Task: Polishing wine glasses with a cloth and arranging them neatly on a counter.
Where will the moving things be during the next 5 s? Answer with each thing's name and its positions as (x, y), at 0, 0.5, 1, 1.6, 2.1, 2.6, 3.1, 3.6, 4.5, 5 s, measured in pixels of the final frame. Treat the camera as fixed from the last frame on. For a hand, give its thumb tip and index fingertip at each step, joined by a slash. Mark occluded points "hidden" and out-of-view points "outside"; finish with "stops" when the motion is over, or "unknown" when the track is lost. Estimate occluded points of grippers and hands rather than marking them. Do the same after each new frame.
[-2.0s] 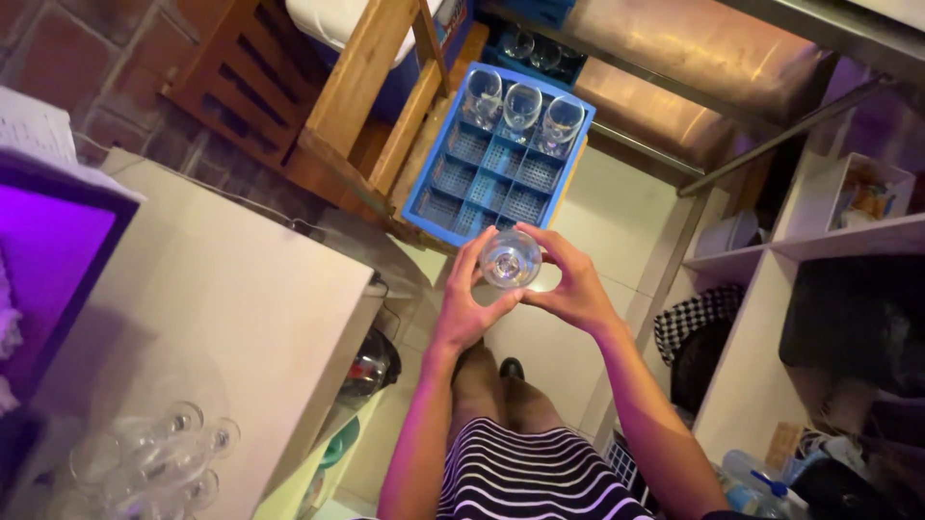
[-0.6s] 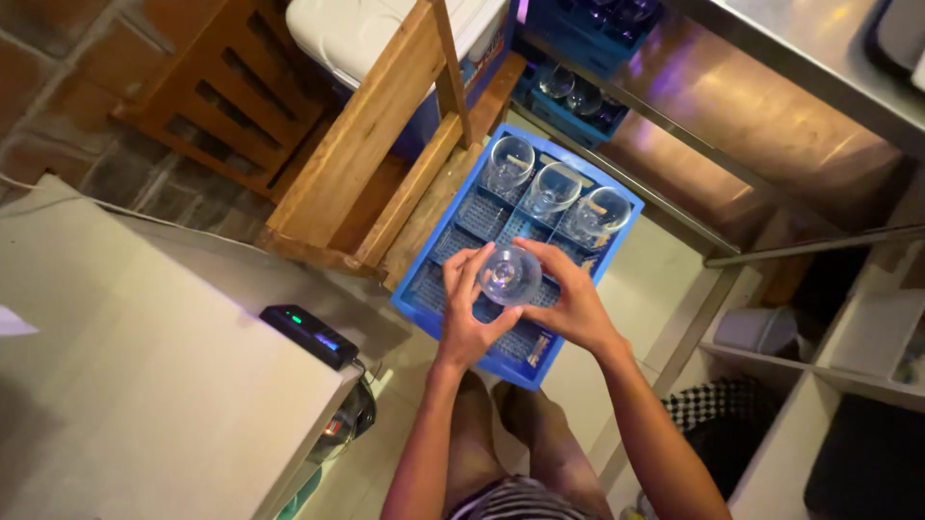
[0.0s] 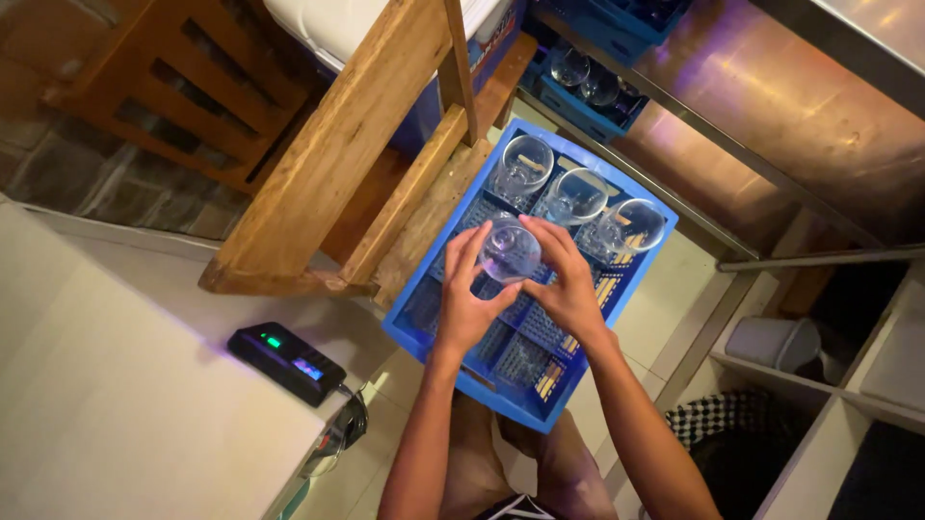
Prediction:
clear stemmed wine glass: (509, 253) (497, 239) stops
left hand: (518, 287)/(490, 223) (504, 265)/(469, 217) (491, 287)/(448, 258) (439, 429)/(410, 386) outside outside outside outside outside outside
right hand: (511, 284)/(522, 220) (493, 267)/(513, 212) (497, 299)/(525, 244) (468, 443)/(501, 369) outside outside outside outside outside outside

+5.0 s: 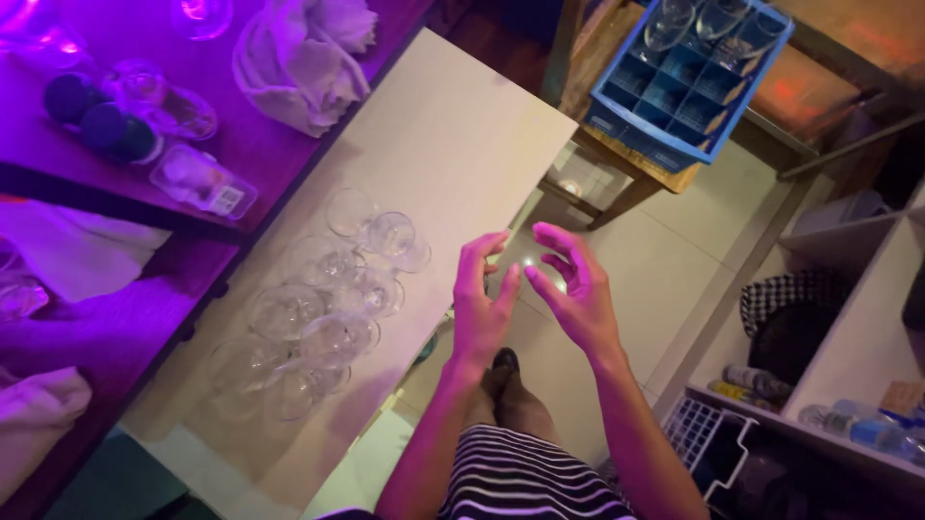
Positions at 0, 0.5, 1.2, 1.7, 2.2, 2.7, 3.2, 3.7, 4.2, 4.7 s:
left hand: (517, 269)/(503, 234) (457, 307)/(446, 272) (465, 300)/(454, 266) (461, 302)/(450, 267) (451, 319)/(439, 283) (396, 355)/(381, 322) (302, 413)/(275, 383) (215, 456)/(187, 433) (170, 449)/(123, 430) (215, 420)/(145, 386)
right hand: (527, 273)/(541, 227) (475, 294)/(488, 249) (482, 297)/(495, 254) (478, 297)/(494, 254) (470, 310)/(483, 266) (424, 340)/(436, 295) (344, 381)/(347, 334) (264, 424)/(258, 378) (198, 443)/(172, 391) (180, 437)/(144, 379)

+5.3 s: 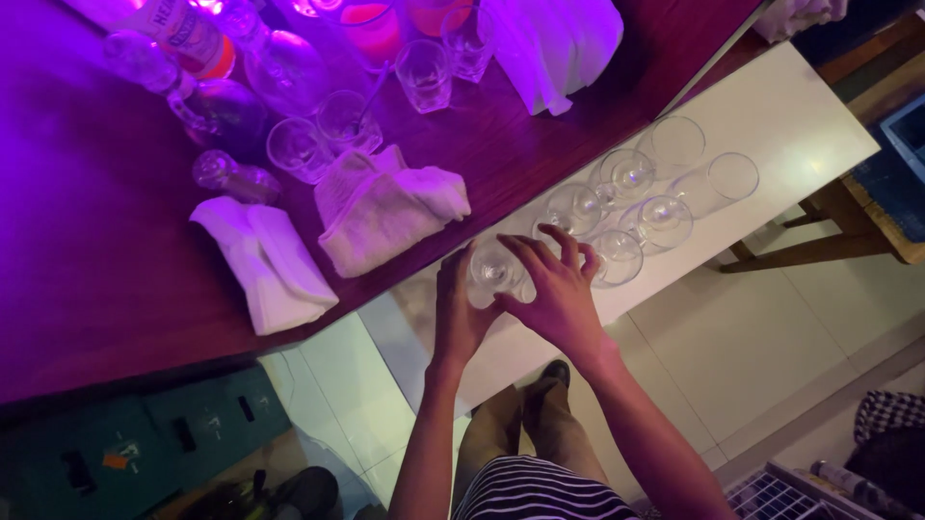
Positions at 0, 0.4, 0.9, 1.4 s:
clear stemmed wine glass: (493, 272) (477, 300) (471, 328) (478, 328)
left hand: (511, 301)/(474, 241) (494, 330)/(457, 273) (493, 360)/(454, 303) (495, 364)/(457, 304)
right hand: (499, 301)/(503, 236) (485, 333)/(478, 269) (479, 370)/(488, 301) (475, 367)/(496, 298)

